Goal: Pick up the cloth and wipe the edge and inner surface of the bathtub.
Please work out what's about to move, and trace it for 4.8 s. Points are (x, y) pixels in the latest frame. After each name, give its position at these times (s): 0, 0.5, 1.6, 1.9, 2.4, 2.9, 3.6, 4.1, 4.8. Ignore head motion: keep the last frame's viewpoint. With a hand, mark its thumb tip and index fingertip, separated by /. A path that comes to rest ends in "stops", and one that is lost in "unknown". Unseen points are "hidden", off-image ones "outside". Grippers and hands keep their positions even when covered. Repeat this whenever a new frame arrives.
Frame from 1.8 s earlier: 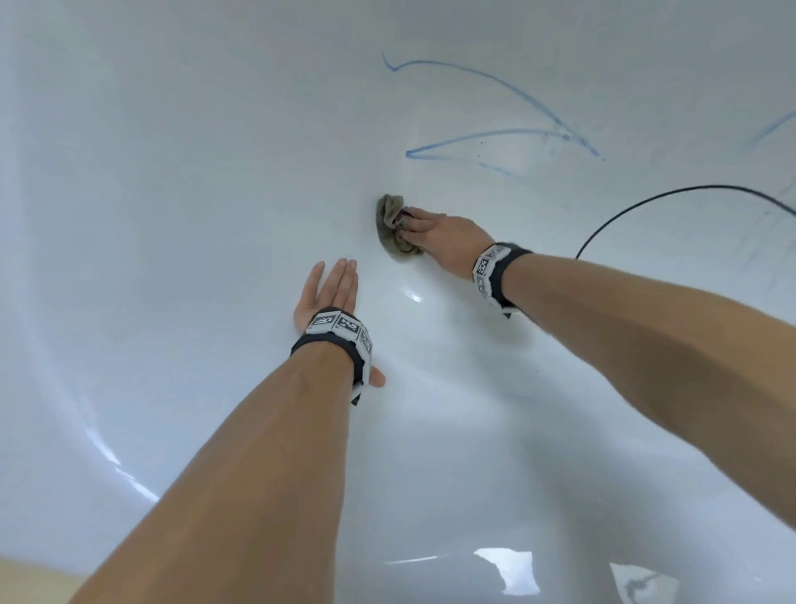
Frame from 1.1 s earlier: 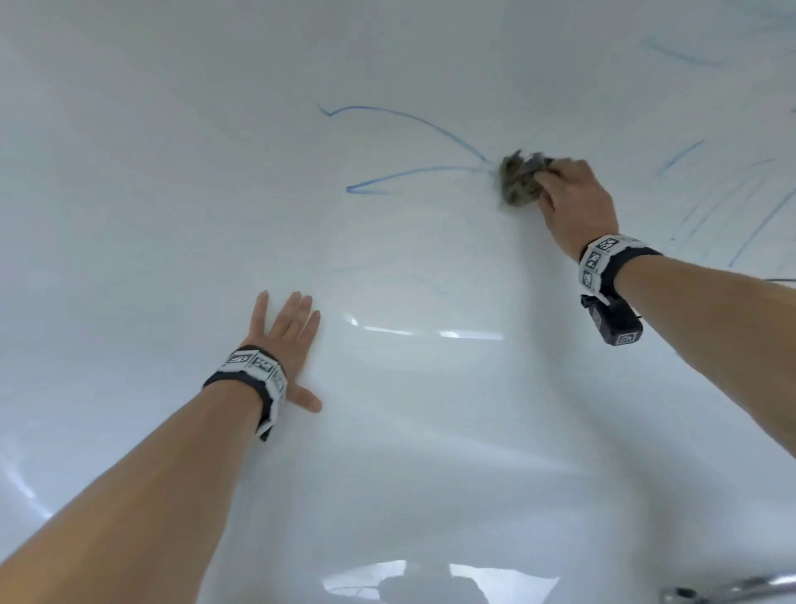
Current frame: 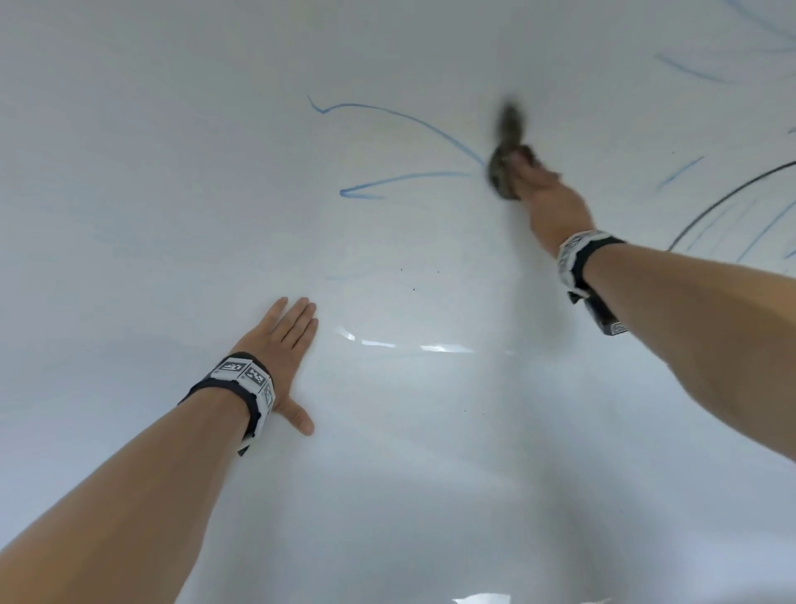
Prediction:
grey-brown cloth: (506, 158) (466, 168) (268, 90) (289, 91) (407, 108) (521, 163) (313, 195) (372, 147) (367, 186)
right hand: (504, 208)/(496, 182) (476, 214)/(459, 185) (261, 107)/(274, 88) (301, 115)/(291, 93) (398, 126)/(390, 114) (504, 180)/(497, 159) (317, 192)/(320, 195) (360, 160)/(353, 136) (361, 205)/(341, 187)

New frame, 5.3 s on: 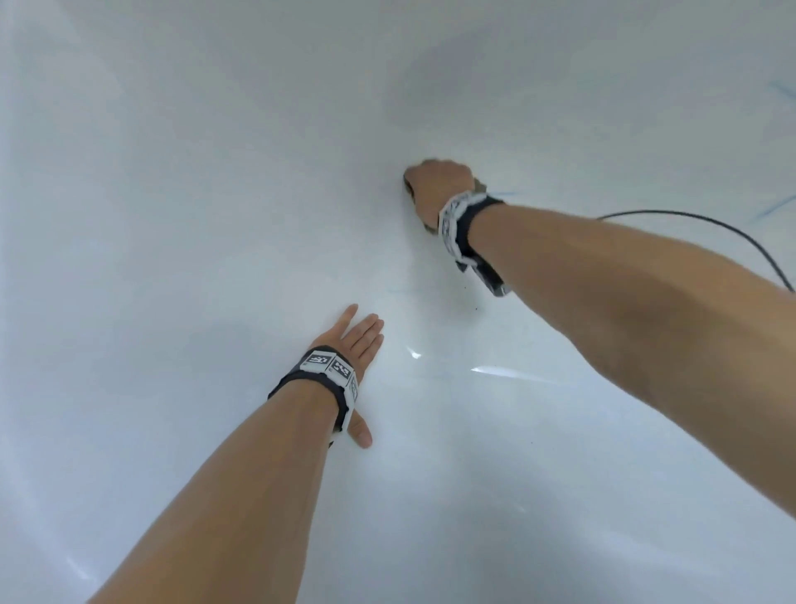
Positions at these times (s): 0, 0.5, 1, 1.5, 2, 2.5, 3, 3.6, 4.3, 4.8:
grey-brown cloth: (429, 189) (424, 187) (450, 187) (459, 223) (497, 225) (497, 257) (416, 205) (378, 106) (510, 178) (615, 262)
right hand: (430, 191)/(420, 194) (436, 185)/(426, 184) (457, 193)/(449, 189) (476, 238)/(463, 225) (514, 237)/(501, 225) (512, 264)/(500, 250) (430, 204)/(418, 194) (394, 119)/(373, 103) (513, 176)/(500, 151) (631, 256)/(622, 245)

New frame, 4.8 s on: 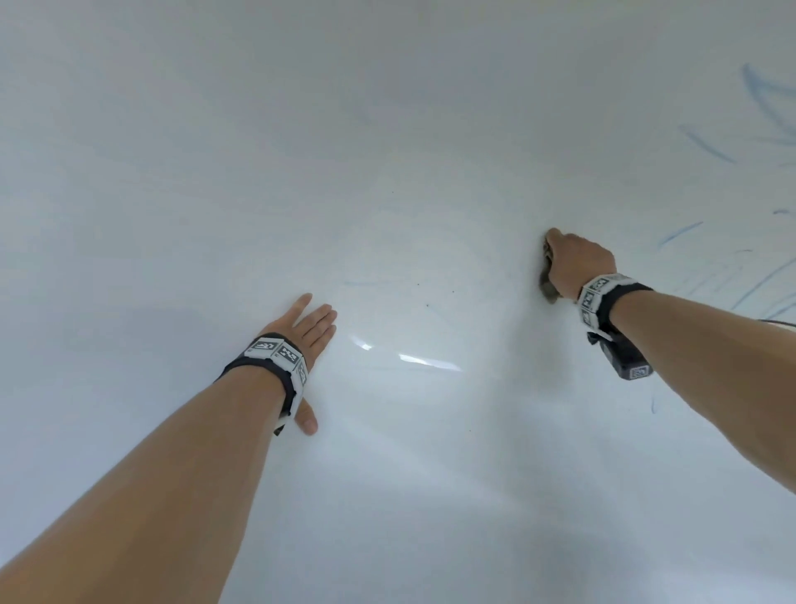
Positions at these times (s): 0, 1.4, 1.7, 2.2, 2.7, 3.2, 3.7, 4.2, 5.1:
grey-brown cloth: (550, 270) (372, 253) (418, 189) (458, 192) (520, 232) (393, 208) (385, 300) (509, 290) outside
left hand: (318, 432)/(333, 319) (319, 430)/(332, 317) (317, 432)/(332, 318) (316, 432)/(332, 319) (318, 429)/(333, 317) (318, 429)/(332, 319) (317, 431)/(332, 317) (319, 433)/(329, 345) (683, 491)/(633, 445)
right hand: (563, 265)/(556, 255) (382, 252)/(365, 240) (421, 177)/(413, 160) (467, 178)/(468, 164) (537, 221)/(537, 214) (396, 192)/(390, 184) (364, 316)/(347, 309) (510, 281)/(499, 272) outside

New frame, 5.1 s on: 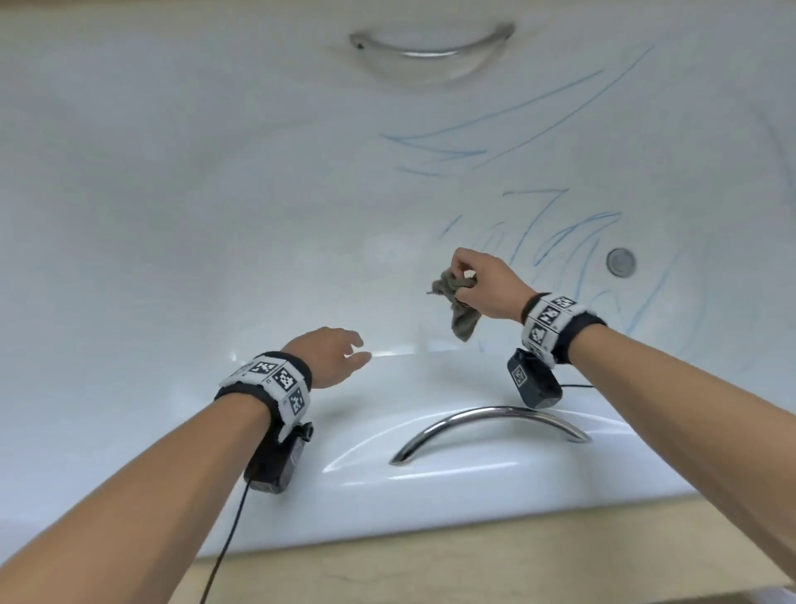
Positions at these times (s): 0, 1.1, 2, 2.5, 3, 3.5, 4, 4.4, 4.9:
grey-brown cloth: (458, 300) outside outside (735, 384) (732, 361) (768, 342) (705, 381) (600, 358) (697, 363)
left hand: (372, 353)/(365, 346) (741, 417)/(677, 398) (759, 452)/(659, 385) (761, 444)/(669, 383) (755, 444)/(671, 397) stops
right hand: (468, 293)/(464, 283) outside outside (759, 388)/(761, 385) (791, 373)/(733, 358) (785, 343)/(764, 338) (704, 383)/(712, 383) (610, 359)/(582, 357) (696, 363)/(695, 366)

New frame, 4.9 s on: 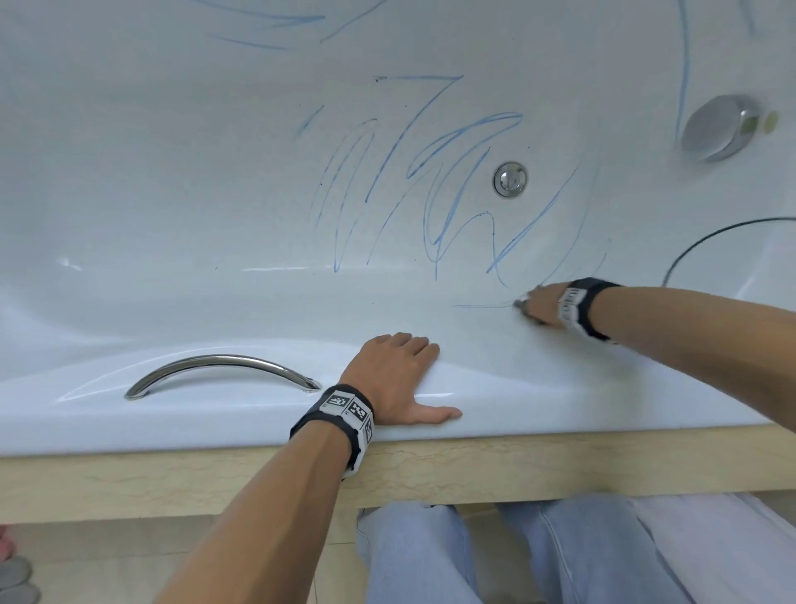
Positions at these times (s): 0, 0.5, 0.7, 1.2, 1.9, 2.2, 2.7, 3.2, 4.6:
grey-brown cloth: (526, 306) (481, 310) (417, 304) (515, 296) (552, 275) (590, 204) (499, 303) (463, 276) (474, 301)
left hand: (456, 412)/(433, 354) (455, 411)/(432, 353) (456, 411)/(432, 352) (457, 411)/(432, 354) (468, 408)/(450, 341) (512, 360)/(486, 307) (465, 354)/(423, 329) (455, 371)/(430, 321) (454, 372)/(429, 322)
right hand: (522, 307)/(526, 308) (487, 315)/(485, 311) (432, 307)/(429, 316) (533, 312)/(529, 307) (570, 275)/(577, 270) (601, 216)/(605, 211) (517, 315)/(509, 317) (473, 279)/(458, 271) (487, 303)/(483, 304)

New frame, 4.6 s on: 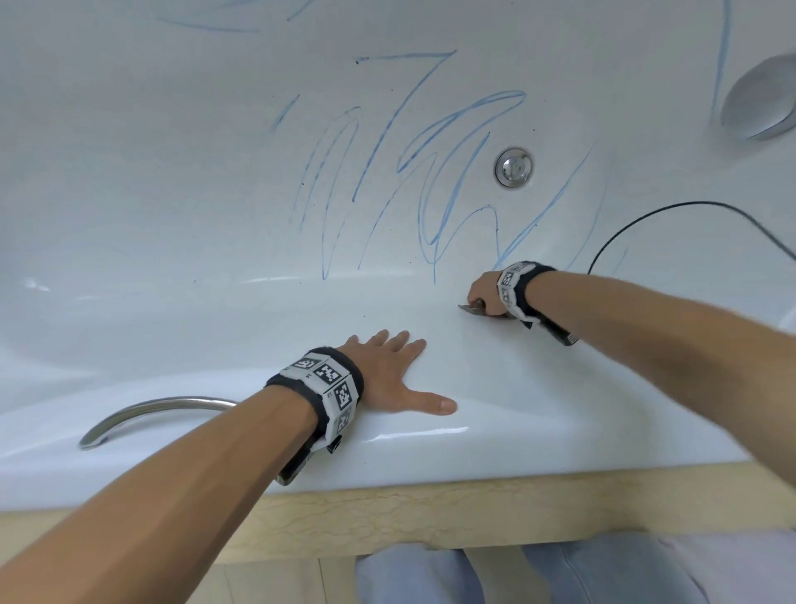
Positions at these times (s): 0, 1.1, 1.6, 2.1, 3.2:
grey-brown cloth: (476, 308) (612, 183) (615, 207) (619, 235) (605, 263)
left hand: (452, 407)/(424, 340) (490, 378)/(464, 325) (490, 369)/(459, 331) (506, 426)/(468, 351) (530, 446)/(485, 356)
right hand: (491, 310)/(487, 310) (607, 229)/(595, 214) unknown

